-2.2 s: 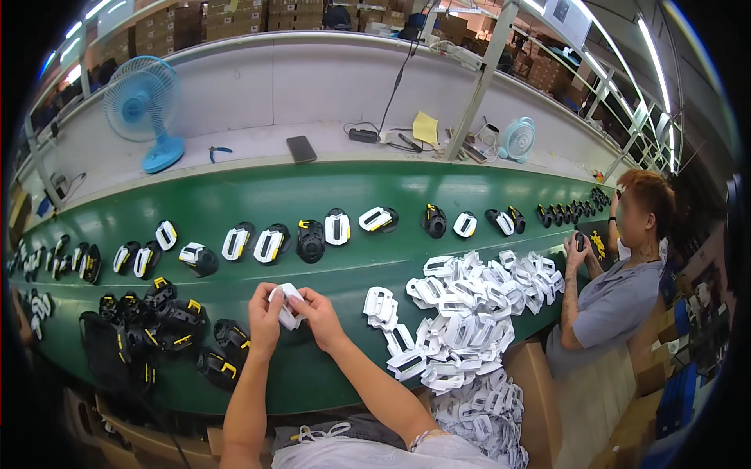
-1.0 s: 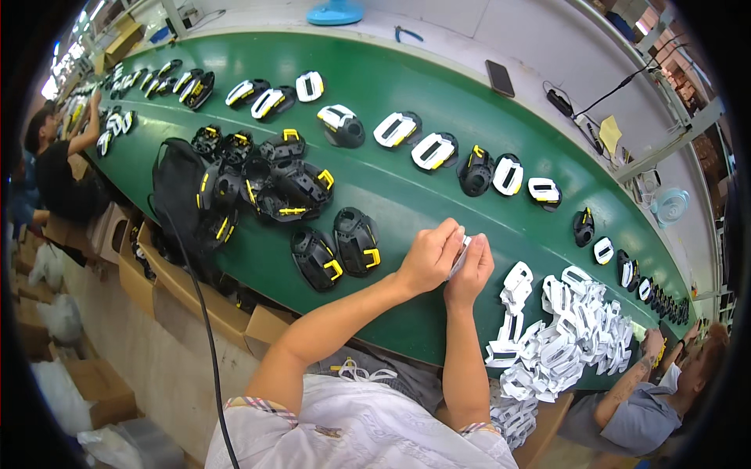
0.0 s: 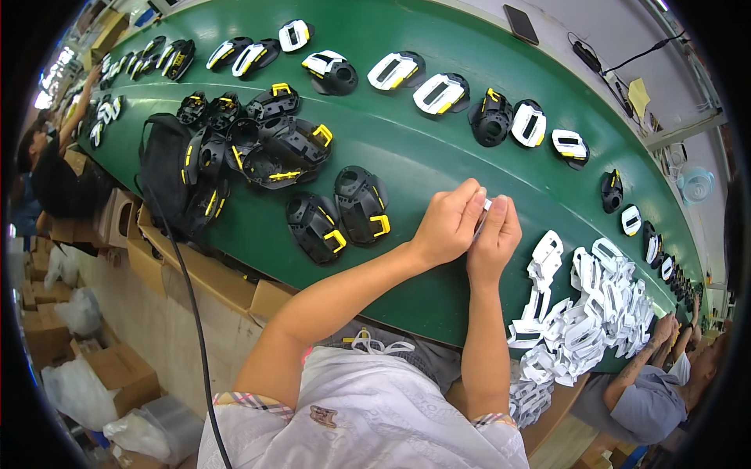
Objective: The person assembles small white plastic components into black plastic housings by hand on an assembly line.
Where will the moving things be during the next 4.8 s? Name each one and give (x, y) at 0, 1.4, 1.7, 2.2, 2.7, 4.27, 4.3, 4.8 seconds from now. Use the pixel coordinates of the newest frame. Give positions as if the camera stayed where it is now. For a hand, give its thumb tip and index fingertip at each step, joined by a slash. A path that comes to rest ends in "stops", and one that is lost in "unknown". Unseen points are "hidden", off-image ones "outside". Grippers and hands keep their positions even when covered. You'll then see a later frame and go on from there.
white plastic slotted cover: (483, 212) (485, 218) (483, 215) (485, 218) (477, 223) (490, 190) (491, 190) (497, 193)
black housing with yellow clip: (492, 118) (492, 118) (492, 118) (492, 118) (492, 118) (466, 206) (466, 205) (475, 200)
left hand: (484, 193)/(476, 206) (484, 197)/(477, 210) (485, 198)/(477, 208) (485, 201)/(479, 208) (482, 191)/(475, 203) (484, 163)/(486, 178) (487, 167)/(486, 177) (499, 189)/(493, 181)
right hand: (503, 199)/(489, 220) (507, 204)/(490, 224) (502, 200)/(488, 221) (503, 202)/(490, 225) (503, 199)/(486, 216) (504, 193)/(516, 172) (504, 192)/(516, 171) (512, 195)/(500, 184)

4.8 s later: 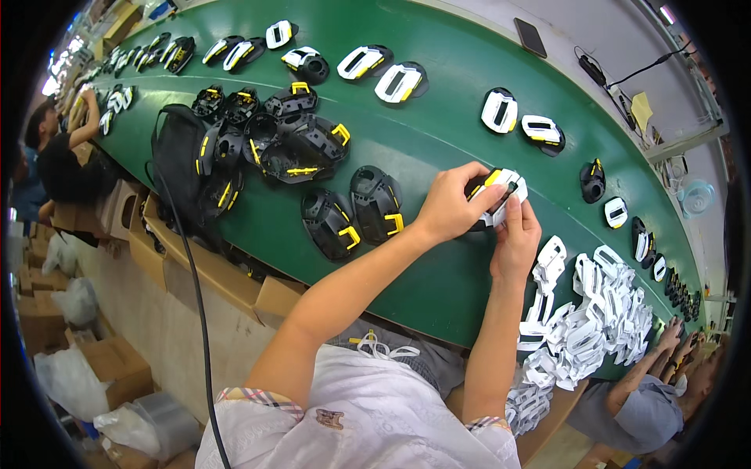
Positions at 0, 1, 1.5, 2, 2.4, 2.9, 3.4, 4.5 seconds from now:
black housing with yellow clip: (481, 202) (482, 221) (498, 188) hidden hidden hidden (471, 185) (482, 207)
left hand: (504, 191)/(498, 184) (509, 177)/(502, 176) (504, 153)/(498, 162) (515, 155)/(506, 164) (513, 146)/(509, 156) (486, 134)/(480, 135) (479, 147)/(474, 144) (476, 179)/(471, 173)
right hand: (516, 198)/(505, 187) (524, 188)/(515, 176) (517, 210)/(518, 172) (448, 137)/(437, 128) (334, 134)/(326, 133) (230, 137)/(227, 138) (505, 167)/(490, 167) (481, 207)/(486, 195)

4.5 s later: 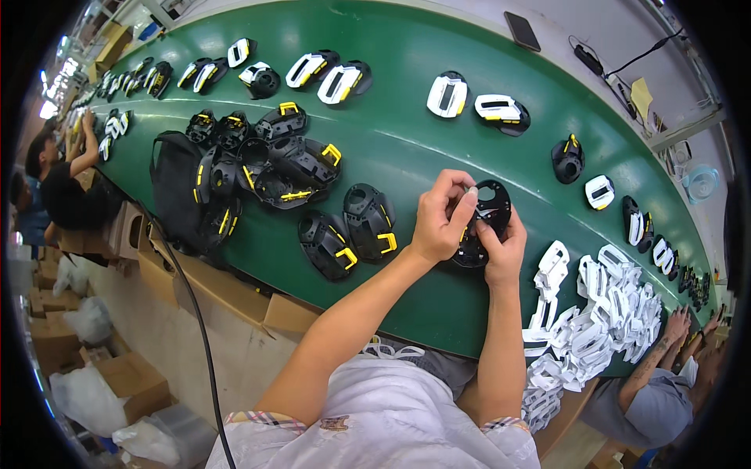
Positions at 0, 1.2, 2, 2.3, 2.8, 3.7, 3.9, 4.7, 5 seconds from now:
white plastic slotted cover: hidden (396, 108) (351, 76) stops
black housing with yellow clip: (482, 220) (406, 129) (360, 88) stops
white plastic slotted cover: (553, 261) (553, 261) (553, 264) (520, 192) (499, 223) (488, 251) (490, 245) (497, 220) (499, 225)
left hand: (474, 194)/(471, 187) (396, 144)/(409, 121) (547, 262)/(547, 230) (515, 187)/(511, 176) (503, 217)/(504, 201) (498, 205)/(492, 214) (495, 204)/(489, 209) (496, 204)/(490, 213) (498, 208)/(492, 215)
right hand: (482, 221)/(487, 208) (454, 213)/(459, 204) (448, 208)/(450, 203) (489, 199)/(488, 196) (509, 203)/(500, 195) (506, 212)/(495, 225) (507, 212)/(497, 224) (511, 212)/(499, 231) (516, 217)/(501, 235)

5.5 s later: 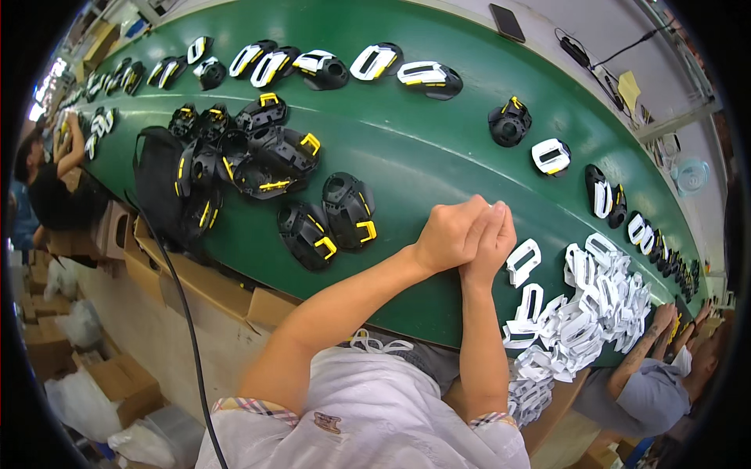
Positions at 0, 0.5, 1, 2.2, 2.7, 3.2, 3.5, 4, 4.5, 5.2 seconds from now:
white plastic slotted cover: (480, 210) (479, 209) (481, 208) (482, 215) (480, 219) (462, 214) (459, 203) (514, 192) (481, 194) (476, 196)
black housing with yellow clip: (509, 121) (509, 121) (509, 121) (509, 121) (509, 121) (509, 121) (478, 99) (463, 168) (458, 209) (454, 201)
left hand: (492, 212)/(485, 215) (478, 195)/(472, 202) (480, 194)/(474, 201) (481, 198)/(476, 205) (480, 192)/(476, 200) (495, 155)/(482, 139) (498, 116)/(466, 88) (495, 186)/(472, 151) (465, 161)/(464, 186) (481, 185)/(470, 187)
right hand: (502, 205)/(486, 223) (495, 203)/(478, 220) (496, 202)/(480, 218) (500, 204)/(484, 224) (502, 201)/(482, 214) (476, 192)/(470, 191) (474, 189)/(469, 189) (536, 198)/(535, 186) (497, 197)/(502, 179) (497, 192)/(483, 182)

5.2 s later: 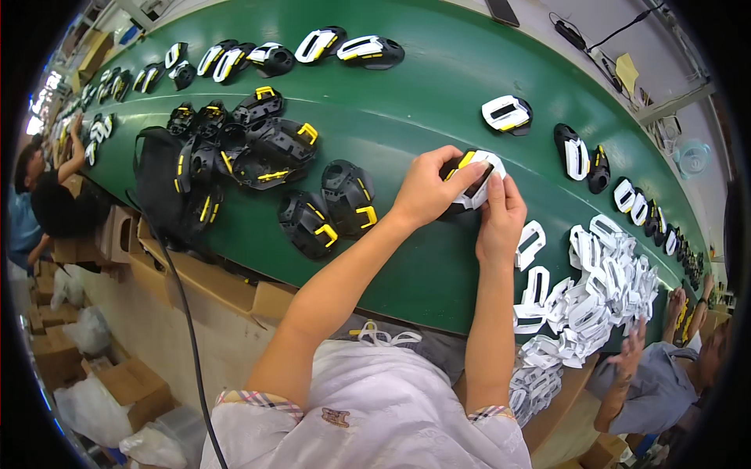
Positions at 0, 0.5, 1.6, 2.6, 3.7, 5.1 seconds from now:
white plastic slotted cover: (479, 179) (477, 178) (460, 192) hidden hidden hidden
black housing with yellow clip: (458, 188) (462, 203) (454, 208) (481, 172) (474, 179) (481, 197)
left hand: (483, 168)/(473, 170) (474, 160)/(470, 165) (460, 157)/(454, 175) (474, 159)/(477, 151) (470, 156)/(460, 144) (478, 172)/(467, 158)
right hand: (500, 175)/(486, 166) (484, 181)/(483, 168) (476, 172)/(459, 179) (505, 187)/(497, 171) (506, 182)/(493, 170) (478, 196)/(482, 175)

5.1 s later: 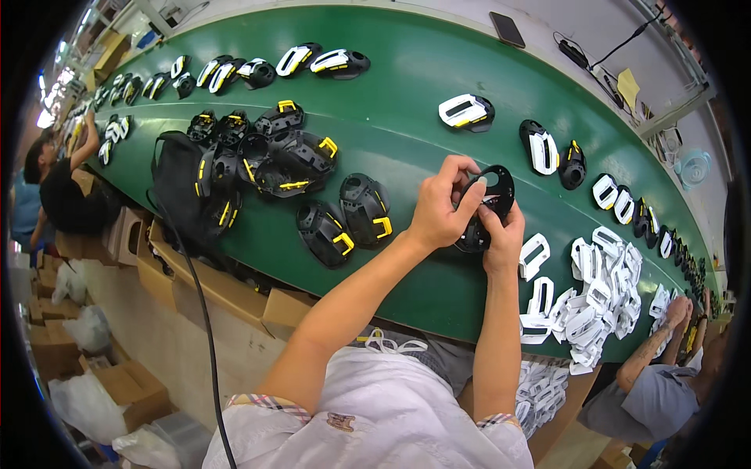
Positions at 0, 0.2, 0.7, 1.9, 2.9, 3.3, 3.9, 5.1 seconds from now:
white plastic slotted cover: hidden hidden (454, 112) (365, 80) stops
black housing with yellow clip: (485, 208) (482, 206) (453, 138) (363, 96) stops
white plastic slotted cover: (534, 256) (534, 256) (534, 256) (483, 191) (483, 224) hidden hidden hidden
left hand: (481, 184)/(471, 172) (473, 180)/(469, 170) (434, 105)/(441, 94) (485, 192)/(488, 179) (497, 181)/(490, 189) (493, 183)/(491, 194) (493, 190)/(489, 192) (495, 192)/(489, 198)
right hand: (482, 208)/(486, 188) (480, 205)/(483, 186) (472, 197)/(479, 181) (456, 194)/(456, 189) (500, 184)/(493, 180) (496, 183)/(489, 182) (496, 185)/(487, 182) (507, 186)/(491, 187)

